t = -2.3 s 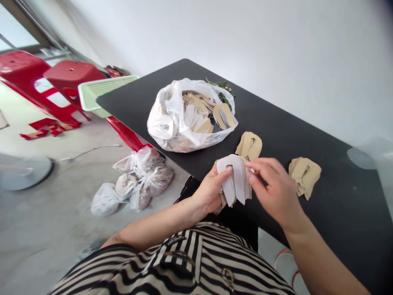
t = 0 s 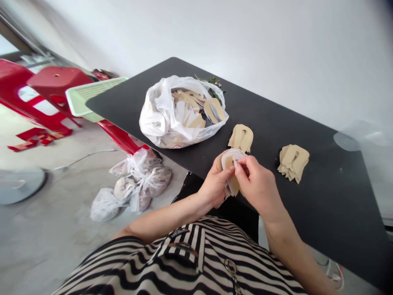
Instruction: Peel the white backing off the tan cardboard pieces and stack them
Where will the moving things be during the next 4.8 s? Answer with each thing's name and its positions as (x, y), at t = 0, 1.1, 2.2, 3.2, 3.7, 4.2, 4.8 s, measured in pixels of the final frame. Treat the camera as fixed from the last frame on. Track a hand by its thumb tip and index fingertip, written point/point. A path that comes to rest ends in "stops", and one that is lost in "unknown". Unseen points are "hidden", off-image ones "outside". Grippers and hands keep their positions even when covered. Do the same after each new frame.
bunch of tan and white U-shaped cardboard pieces: (232, 169) (247, 170) (222, 173) (224, 167) (226, 178) (227, 178) (222, 176)
left hand: (239, 166)/(230, 152) (251, 166)/(244, 157) (226, 168)/(221, 153) (227, 160)/(224, 149) (234, 172)/(230, 158) (233, 172)/(230, 158) (224, 165)/(223, 158)
right hand: (237, 167)/(239, 168) (311, 151)/(315, 153) (235, 167)/(234, 162) (236, 156)/(232, 146) (234, 170)/(230, 166) (236, 173)/(231, 170) (234, 168)/(231, 164)

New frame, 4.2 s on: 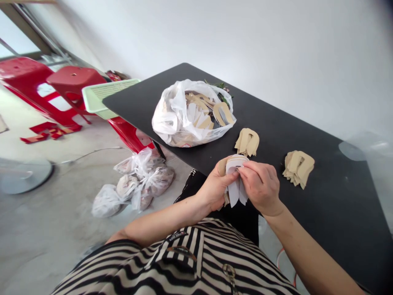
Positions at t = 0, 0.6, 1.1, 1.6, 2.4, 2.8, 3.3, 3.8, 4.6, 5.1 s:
bunch of tan and white U-shaped cardboard pieces: (235, 177) (230, 175) (232, 168) stops
tan U-shaped cardboard piece: hidden hidden hidden hidden hidden hidden hidden hidden (235, 171) (267, 178)
left hand: (241, 170)/(237, 157) (233, 164)/(231, 158) (230, 162)/(228, 156) (232, 167)/(226, 152) (235, 171)/(226, 152) (236, 172)/(227, 151) (236, 172)/(226, 151) (237, 172)/(227, 151) (236, 174)/(227, 155) (235, 171)/(228, 157)
right hand: (243, 172)/(238, 169) (241, 168)/(238, 163) (235, 171)/(233, 170) (236, 172)/(233, 172) (235, 173)/(233, 172) (236, 174)/(234, 173) (235, 175)/(234, 174) (237, 176)/(237, 176) (230, 177)/(237, 172) (280, 176)/(280, 177)

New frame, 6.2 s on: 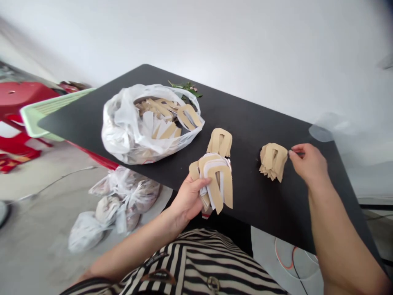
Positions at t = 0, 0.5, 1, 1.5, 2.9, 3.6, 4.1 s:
bunch of tan and white U-shaped cardboard pieces: (212, 180) (198, 187) (191, 176) (191, 173) (195, 185) (192, 181) (192, 183)
tan U-shaped cardboard piece: (220, 184) (209, 192) (203, 186) (221, 144) stops
left hand: (213, 180)/(208, 168) (199, 186)/(194, 165) (190, 177)/(187, 160) (189, 171)/(186, 157) (199, 192)/(190, 166) (197, 194)/(187, 165) (192, 188)/(186, 166)
right hand: (286, 152)/(290, 151) (213, 180)/(209, 174) (212, 170)/(215, 170) (225, 128)/(223, 127) (200, 190)/(200, 187) (193, 186)/(197, 183) (197, 185)/(198, 183)

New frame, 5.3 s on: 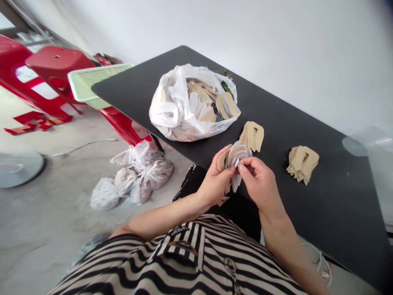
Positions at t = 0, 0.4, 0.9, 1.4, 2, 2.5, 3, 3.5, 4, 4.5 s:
bunch of tan and white U-shaped cardboard pieces: (234, 161) (235, 161) (236, 163) (235, 165) (245, 164) (245, 168) (229, 171) (225, 166) (226, 159) (230, 165)
tan U-shaped cardboard piece: hidden (239, 163) (242, 164) (288, 174) (304, 158) stops
tan U-shaped cardboard piece: hidden hidden hidden (239, 168) (246, 168) (249, 171) (237, 178) (261, 146) (253, 134) (253, 134)
left hand: (237, 167)/(230, 147) (236, 162)/(229, 146) (238, 163)/(228, 146) (237, 161)/(229, 149) (249, 160)/(240, 151) (250, 162)/(240, 149) (235, 166)/(228, 149) (226, 158)/(220, 146) (227, 150)/(221, 142) (233, 159)/(227, 144)
right hand: (240, 166)/(238, 168) (241, 167)/(240, 169) (249, 166)/(249, 169) (303, 170)/(301, 170) (318, 149)/(318, 150) (275, 167)/(273, 158) (244, 167)/(244, 160) (269, 133)/(270, 133) (262, 125)/(262, 118) (242, 161)/(239, 155)

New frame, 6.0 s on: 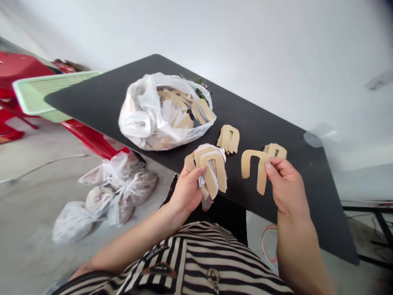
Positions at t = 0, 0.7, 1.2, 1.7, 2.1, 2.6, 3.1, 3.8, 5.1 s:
bunch of tan and white U-shaped cardboard pieces: (208, 170) (222, 167) (221, 170) (211, 171) (215, 170) (221, 167) (221, 167) (222, 169) (226, 173)
tan U-shaped cardboard piece: (255, 167) (278, 155) (281, 152) (281, 152) (281, 152) (282, 152) (280, 154) (274, 158) (276, 160)
left hand: (209, 166)/(200, 153) (224, 163)/(215, 151) (222, 166)/(212, 153) (213, 168)/(204, 155) (218, 167)/(209, 154) (224, 164)/(216, 154) (225, 163)/(217, 154) (225, 166)/(215, 155) (227, 169)/(220, 157)
right hand: (267, 165)/(263, 161) (286, 148)/(288, 150) (267, 160)/(263, 152) (287, 165)/(286, 165) (281, 151)/(279, 140) (279, 152)/(271, 143) (278, 146)/(272, 141) (260, 150)/(266, 143) (278, 157)/(279, 145)

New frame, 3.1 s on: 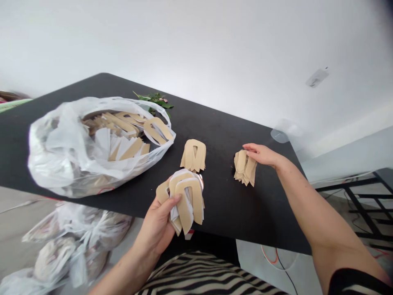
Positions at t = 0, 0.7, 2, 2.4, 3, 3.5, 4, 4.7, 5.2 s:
bunch of tan and white U-shaped cardboard pieces: (182, 199) (184, 202) (185, 209) (174, 205) (158, 206) (166, 208) (170, 216) (169, 211) (159, 211)
tan U-shaped cardboard piece: (247, 166) (245, 168) (243, 174) (243, 174) (243, 174) (243, 174) (243, 174) hidden hidden
tan U-shaped cardboard piece: hidden hidden hidden hidden hidden (173, 205) (178, 217) (193, 187) (195, 157)
left hand: (184, 195)/(178, 182) (184, 199)/(177, 183) (183, 206)/(179, 188) (166, 201)/(165, 184) (156, 209)/(150, 186) (162, 206)/(160, 191) (167, 212)/(165, 195) (167, 207)/(165, 192) (157, 205)/(156, 193)
right hand: (248, 154)/(241, 148) (231, 161)/(237, 151) (241, 174)/(239, 161) (175, 210)/(176, 205) (166, 211)/(165, 208) (182, 212)/(173, 202) (177, 196)/(168, 193) (198, 173)/(202, 169) (192, 144)/(195, 143)

